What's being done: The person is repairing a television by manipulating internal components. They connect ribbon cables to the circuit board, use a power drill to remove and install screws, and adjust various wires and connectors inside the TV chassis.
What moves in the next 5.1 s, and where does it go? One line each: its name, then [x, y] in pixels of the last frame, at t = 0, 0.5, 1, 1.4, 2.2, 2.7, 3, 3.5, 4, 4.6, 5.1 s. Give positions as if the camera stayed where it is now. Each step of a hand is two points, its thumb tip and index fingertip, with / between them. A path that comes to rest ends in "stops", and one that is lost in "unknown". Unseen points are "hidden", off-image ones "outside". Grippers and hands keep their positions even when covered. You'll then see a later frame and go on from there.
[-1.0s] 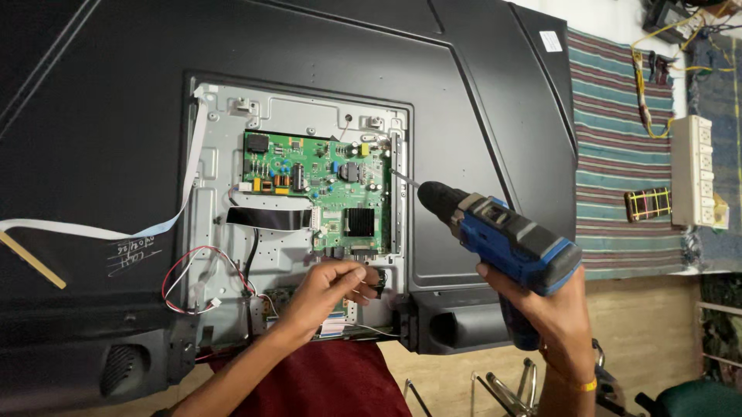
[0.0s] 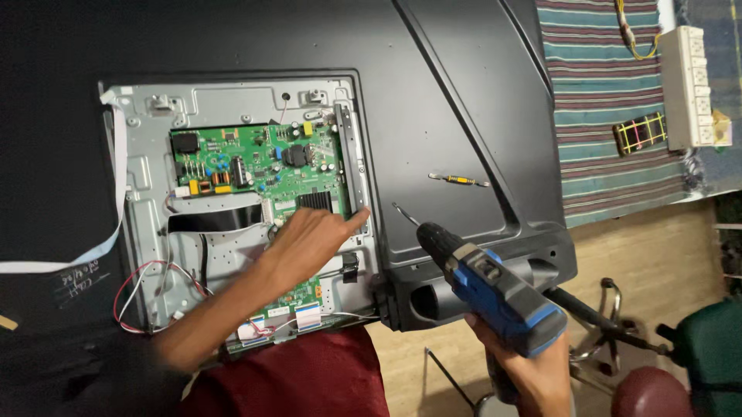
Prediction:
blue and black cordless drill: [496, 295] [488, 304] [486, 285] [470, 227] [409, 138] [473, 118] [454, 121] [434, 115] [399, 102] [425, 59] [418, 58]
left hand: [330, 230]/[356, 213] [319, 223]/[349, 208] [339, 223]/[342, 186] [338, 225]/[346, 182] [350, 235]/[353, 184] [371, 230]/[352, 206] [371, 228]/[357, 222] [380, 241]/[369, 241] [335, 261]/[352, 261] [171, 213]/[178, 197] [50, 173]/[15, 145]
right hand: [472, 320]/[487, 304] [465, 329]/[478, 309] [461, 313]/[478, 290] [449, 269]/[466, 233] [418, 183]/[447, 165] [466, 163]/[487, 126] [437, 163]/[457, 130] [430, 156]/[439, 117] [433, 122]/[391, 63] [443, 107]/[453, 67] [428, 114]/[430, 76]

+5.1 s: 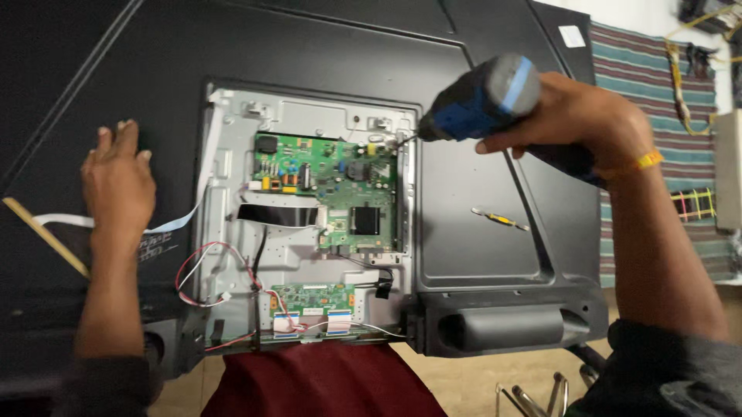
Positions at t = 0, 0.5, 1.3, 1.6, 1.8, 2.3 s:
blue and black cordless drill: [485, 104] [468, 83] [563, 282] [545, 364] [528, 375] [498, 331]
left hand: [147, 153]/[128, 125] [177, 149]/[167, 130] [382, 210]/[397, 211] [389, 235]/[399, 245] [378, 248]/[381, 265] [395, 267]/[407, 269]
right hand: [486, 155]/[492, 122] [483, 141]/[488, 119] [544, 324]/[558, 259] [522, 396]/[541, 337] [508, 408]/[529, 347] [478, 359]/[501, 311]

